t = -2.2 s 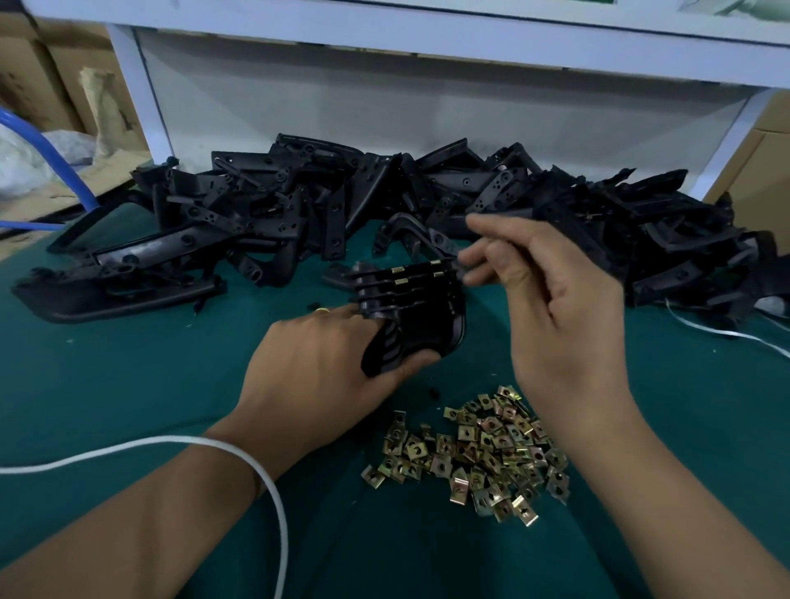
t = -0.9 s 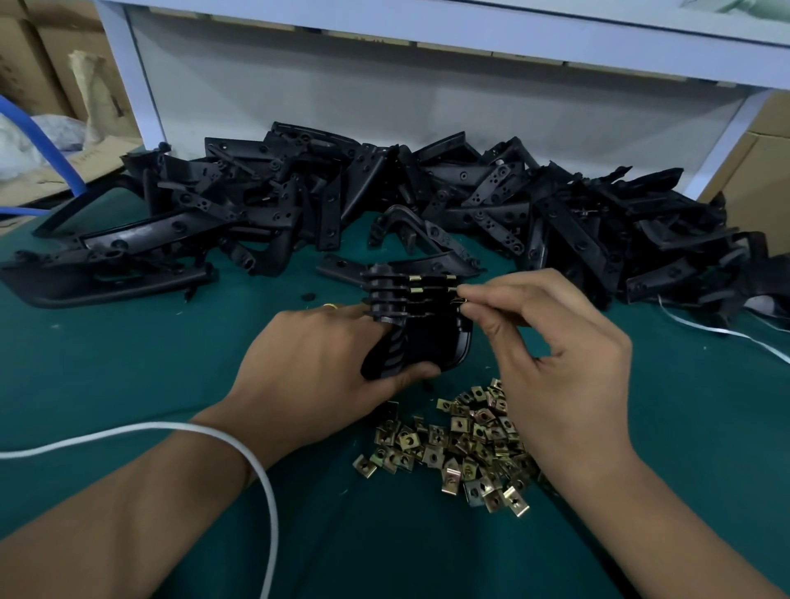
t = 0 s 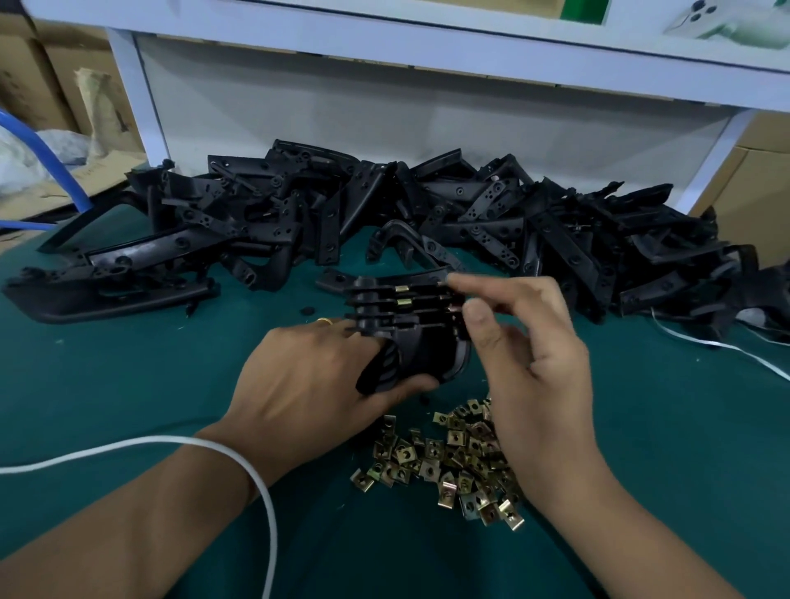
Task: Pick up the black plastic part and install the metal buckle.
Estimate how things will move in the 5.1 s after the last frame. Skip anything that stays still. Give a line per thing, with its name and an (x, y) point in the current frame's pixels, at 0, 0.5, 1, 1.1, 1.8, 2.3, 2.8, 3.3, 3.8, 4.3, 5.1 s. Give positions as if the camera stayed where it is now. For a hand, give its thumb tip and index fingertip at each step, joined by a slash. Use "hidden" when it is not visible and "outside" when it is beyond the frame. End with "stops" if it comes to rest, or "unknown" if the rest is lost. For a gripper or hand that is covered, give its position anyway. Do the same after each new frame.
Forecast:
stack of black plastic parts: (413, 327) (421, 340) (370, 287) (367, 283) (378, 291) (415, 339) (409, 339) (407, 340) (408, 341) (414, 347) (409, 344)
brass metal clip: (454, 309) (426, 285) (396, 261) (391, 257) (402, 268) (450, 331) hidden hidden hidden hidden hidden
brass metal clip: hidden hidden hidden hidden hidden (460, 307) (425, 334) (424, 333) (425, 332) (430, 335) (428, 319)
left hand: (431, 381)/(368, 384) (434, 384)/(416, 327) (406, 320)/(339, 347) (401, 317)/(326, 349) (403, 331)/(330, 356) (422, 382)/(382, 361) (427, 377)/(401, 345) (428, 381)/(402, 349) (429, 383)/(393, 360) (430, 389)/(388, 372) (434, 396)/(392, 376)
right hand: (465, 310)/(455, 281) (465, 333)/(434, 320) (444, 356)/(440, 369) (420, 404)/(425, 404) (419, 386)/(425, 378) (464, 323)/(464, 291) (436, 341)/(437, 323) (436, 340)/(434, 322) (438, 339)/(434, 325) (445, 336)/(440, 326) (445, 324)/(444, 313)

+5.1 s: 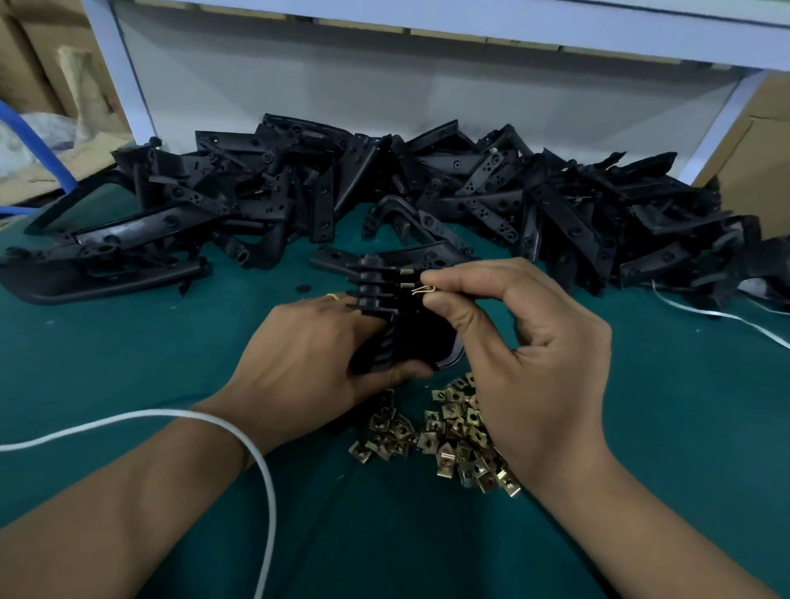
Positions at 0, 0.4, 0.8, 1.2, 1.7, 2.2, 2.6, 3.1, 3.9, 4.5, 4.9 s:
stack of black plastic parts: (405, 316) (408, 319) (408, 323) (407, 323) (407, 323) (415, 308) (417, 313) (341, 267) (362, 281) (371, 313) (370, 312)
brass metal clip: hidden hidden hidden hidden hidden (452, 308) (454, 315) (368, 249) (392, 260) (401, 297) (404, 296)
brass metal clip: (423, 289) (424, 292) (419, 303) (418, 304) (416, 306) (406, 312) (365, 295) (325, 279) (359, 283) (356, 309) (358, 307)
left hand: (431, 368)/(388, 349) (435, 377)/(401, 351) (436, 376)/(387, 358) (433, 369)/(390, 350) (430, 369)/(383, 350) (423, 359)/(404, 335) (414, 326)/(407, 311) (379, 295)/(354, 269) (379, 320)/(362, 284) (388, 349)/(387, 319) (393, 353)/(381, 330)
right hand: (441, 293)/(440, 282) (448, 294)/(439, 283) (447, 291)/(435, 287) (443, 296)/(435, 293) (434, 303)/(427, 295) (417, 324)/(433, 258) (403, 321)/(439, 272) (388, 396)/(378, 396) (404, 380)/(407, 373) (461, 289)/(441, 286) (436, 313)/(434, 300)

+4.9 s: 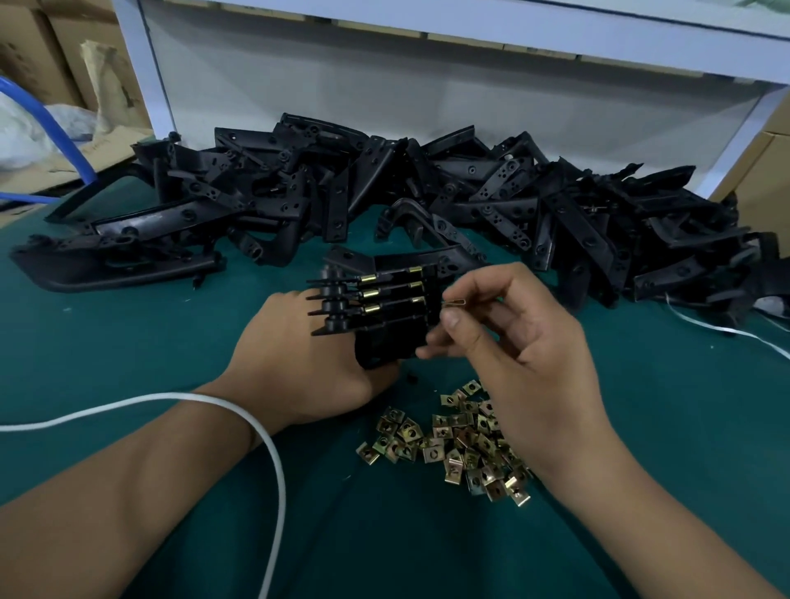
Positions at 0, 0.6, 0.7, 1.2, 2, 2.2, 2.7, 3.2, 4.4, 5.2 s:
stack of black plastic parts: (383, 314) (386, 310) (377, 297) (329, 255) (382, 309) (392, 320) (380, 306) (384, 308) (392, 316) (391, 314)
brass metal clip: (417, 299) (418, 294) (408, 278) (353, 228) (411, 295) (426, 309) (413, 288) (417, 291) (427, 300) (424, 300)
brass metal clip: (372, 308) (375, 304) (364, 294) (309, 263) (355, 299) (374, 310) (361, 300) (365, 303) (379, 308) (377, 307)
brass metal clip: (454, 303) (401, 369) (401, 369) (392, 369) (477, 268) (465, 277) (436, 299) (427, 308) (438, 313) (438, 314)
left hand: (404, 356)/(393, 332) (399, 346)/(390, 321) (394, 329)/(387, 307) (373, 283)/(344, 304) (403, 358)/(407, 311) (405, 366)/(406, 329) (407, 346)/(411, 307) (408, 348)/(410, 309) (414, 359)/(410, 310) (424, 366)/(414, 301)
right hand: (450, 317)/(449, 304) (454, 322)/(446, 312) (463, 324)/(454, 320) (393, 376)/(394, 362) (487, 283)/(498, 258) (475, 292)/(477, 260) (444, 309)/(451, 292) (440, 316)/(444, 301) (457, 310)/(445, 302) (468, 313)/(452, 297)

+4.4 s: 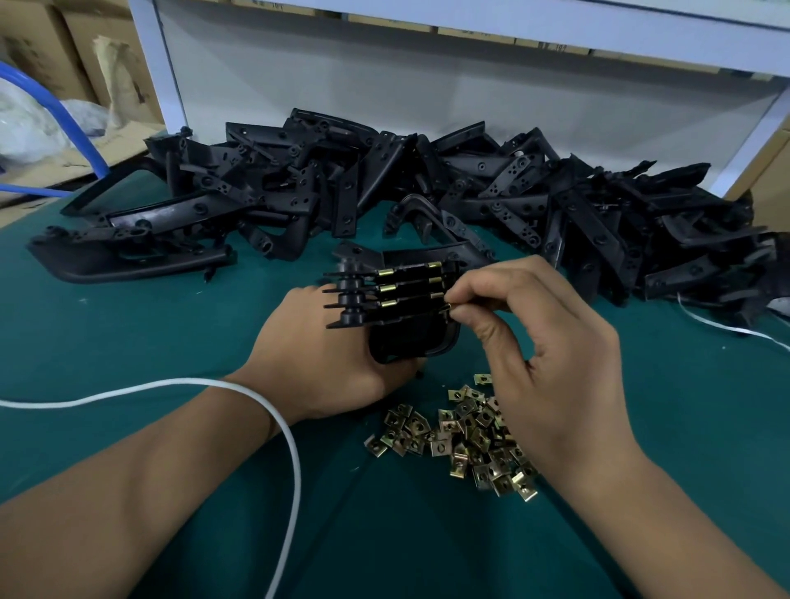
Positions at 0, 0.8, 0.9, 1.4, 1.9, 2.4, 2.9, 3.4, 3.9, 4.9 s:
stack of black plastic parts: (401, 310) (401, 308) (401, 307) (398, 304) (393, 297) (405, 306) (405, 310) (404, 313) (396, 307) (364, 274)
brass metal clip: (437, 295) (434, 295) (435, 294) (432, 290) (426, 280) (437, 293) (441, 296) (442, 301) (425, 286) (391, 257)
brass metal clip: (389, 303) (387, 301) (388, 300) (382, 297) (377, 289) (393, 297) (395, 301) (397, 305) (385, 299) (346, 282)
brass metal clip: (448, 308) (448, 309) (447, 309) hidden hidden hidden (452, 310) (448, 322) (440, 308) (397, 271)
left hand: (423, 353)/(419, 304) (433, 361)/(423, 295) (433, 360)/(423, 289) (426, 357)/(413, 310) (426, 347)/(416, 299) (427, 352)/(412, 312) (426, 351)/(414, 316) (429, 358)/(423, 311) (425, 345)/(421, 311) (393, 305)/(380, 292)
right hand: (468, 305)/(456, 296) (478, 307)/(462, 291) (480, 307)/(465, 288) (472, 305)/(465, 286) (461, 299)/(453, 292) (459, 310)/(457, 310) (454, 313)/(461, 309) (453, 321)/(456, 319) (435, 316)/(450, 293) (408, 379)/(413, 363)

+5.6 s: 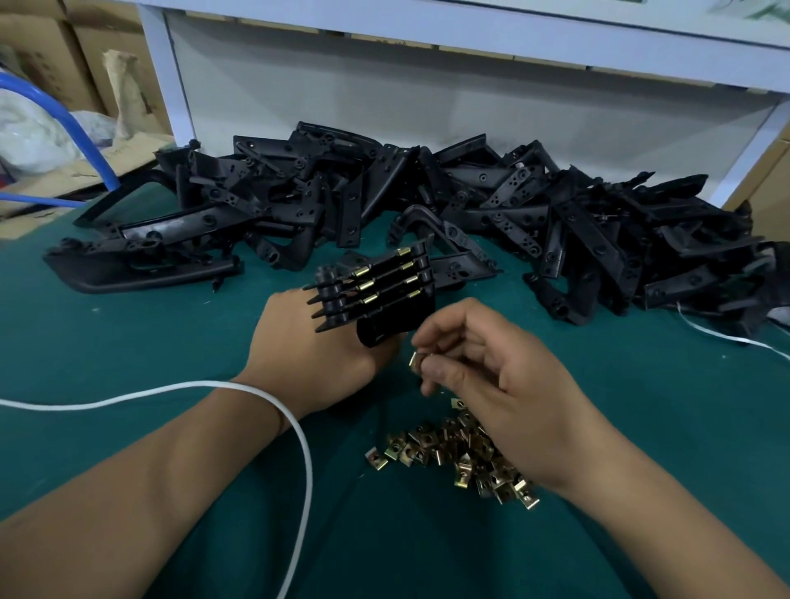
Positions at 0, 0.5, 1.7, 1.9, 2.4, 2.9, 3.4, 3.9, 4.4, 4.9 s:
stack of black plastic parts: (380, 295) (384, 299) (388, 304) (397, 314) (402, 313) (404, 320) (407, 325) (403, 324) stops
brass metal clip: (370, 298) (374, 301) (379, 301) (394, 308) (402, 302) (408, 309) (412, 316) (408, 314) (405, 308) (407, 307)
brass metal clip: (416, 362) (435, 346) (430, 318) (431, 317) (413, 319) (411, 327) (412, 334) (406, 333) (416, 317) (403, 323)
left hand: (396, 324)/(382, 313) (402, 323)/(389, 312) (403, 339)/(381, 331) (416, 357)/(393, 343) (432, 355)/(403, 335) (438, 352)/(402, 337) (440, 354)/(398, 338) (437, 358)/(402, 331) (440, 359)/(413, 312) (434, 355)/(390, 333)
right hand: (428, 362)/(419, 350) (442, 340)/(428, 354) (440, 329)/(438, 316) (445, 323)/(438, 319) (432, 333)/(428, 316) (434, 331)/(425, 322) (428, 336)/(420, 332) (426, 333)/(418, 326) (437, 317)/(429, 309) (424, 327)/(415, 318)

